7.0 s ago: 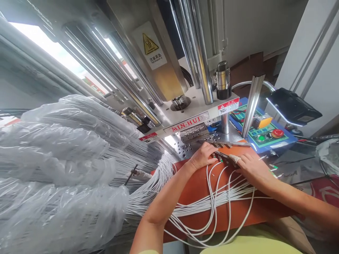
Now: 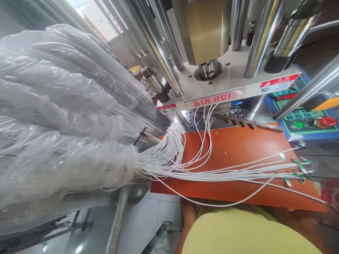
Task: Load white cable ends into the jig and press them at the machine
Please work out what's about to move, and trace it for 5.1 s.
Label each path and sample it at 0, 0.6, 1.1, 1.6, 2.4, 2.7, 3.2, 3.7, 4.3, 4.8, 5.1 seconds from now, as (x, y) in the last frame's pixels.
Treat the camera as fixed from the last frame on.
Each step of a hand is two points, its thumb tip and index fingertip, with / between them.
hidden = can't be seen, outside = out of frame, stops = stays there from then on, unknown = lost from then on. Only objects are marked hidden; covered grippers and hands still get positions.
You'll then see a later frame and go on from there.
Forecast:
long metal jig bar: (251, 124) (251, 124) (251, 124) (251, 124) (251, 124) (251, 124) (251, 124) (251, 124) (251, 124) (246, 130) (244, 137)
bunch of white cables: (244, 173) (244, 173) (244, 173) (244, 173) (244, 173) (241, 196) (242, 199) (217, 239) (229, 214) (233, 209) (240, 206)

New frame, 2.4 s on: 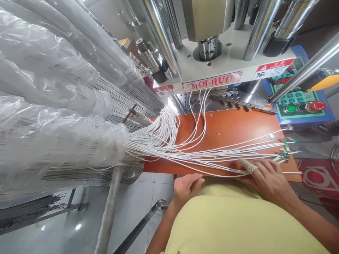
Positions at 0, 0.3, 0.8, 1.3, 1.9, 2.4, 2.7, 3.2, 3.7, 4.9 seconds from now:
long metal jig bar: (244, 105) (244, 105) (244, 105) (244, 105) (244, 105) (240, 111) (238, 117) (238, 120) stops
bunch of white cables: (232, 157) (231, 160) (226, 159) (205, 177) (211, 169) (211, 169) (215, 167) (220, 163) (220, 164) (214, 159)
left hand: (203, 180)/(202, 176) (219, 177)/(221, 172) (204, 171)/(204, 173) (224, 148)/(225, 150) (229, 138)/(221, 138) (230, 135)/(227, 142) (242, 137)/(232, 140) (245, 137)/(233, 137) (244, 137)/(231, 137) (220, 122)/(221, 123)
right hand: (243, 175)/(240, 160) (252, 177)/(241, 169) (266, 134)/(252, 135) (245, 132)/(229, 116) (250, 121)/(240, 106) (255, 117)/(250, 116) (247, 130)/(241, 127) (248, 134)/(243, 130) (247, 134)/(239, 127) (239, 136)/(238, 125)

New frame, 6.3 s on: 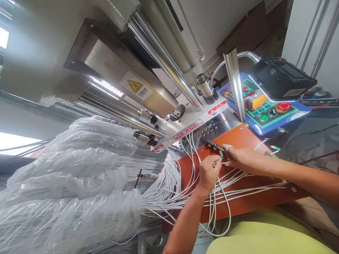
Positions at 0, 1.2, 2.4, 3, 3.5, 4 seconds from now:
bunch of white cables: (218, 197) (217, 191) (217, 187) (213, 187) stops
left hand: (220, 161)/(223, 159) (214, 156)/(216, 154) (211, 156)/(210, 153) (209, 152)/(210, 152) stops

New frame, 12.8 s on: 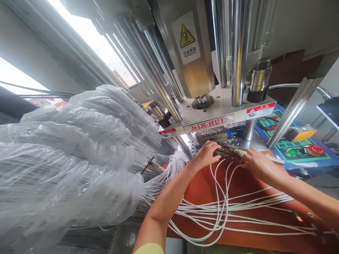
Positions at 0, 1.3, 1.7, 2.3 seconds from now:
long metal jig bar: (231, 151) (210, 131) hidden hidden
bunch of white cables: (222, 190) (208, 162) stops
left hand: (219, 156)/(221, 148) (203, 134)/(200, 129) (198, 130)/(199, 128) (197, 134)/(201, 131)

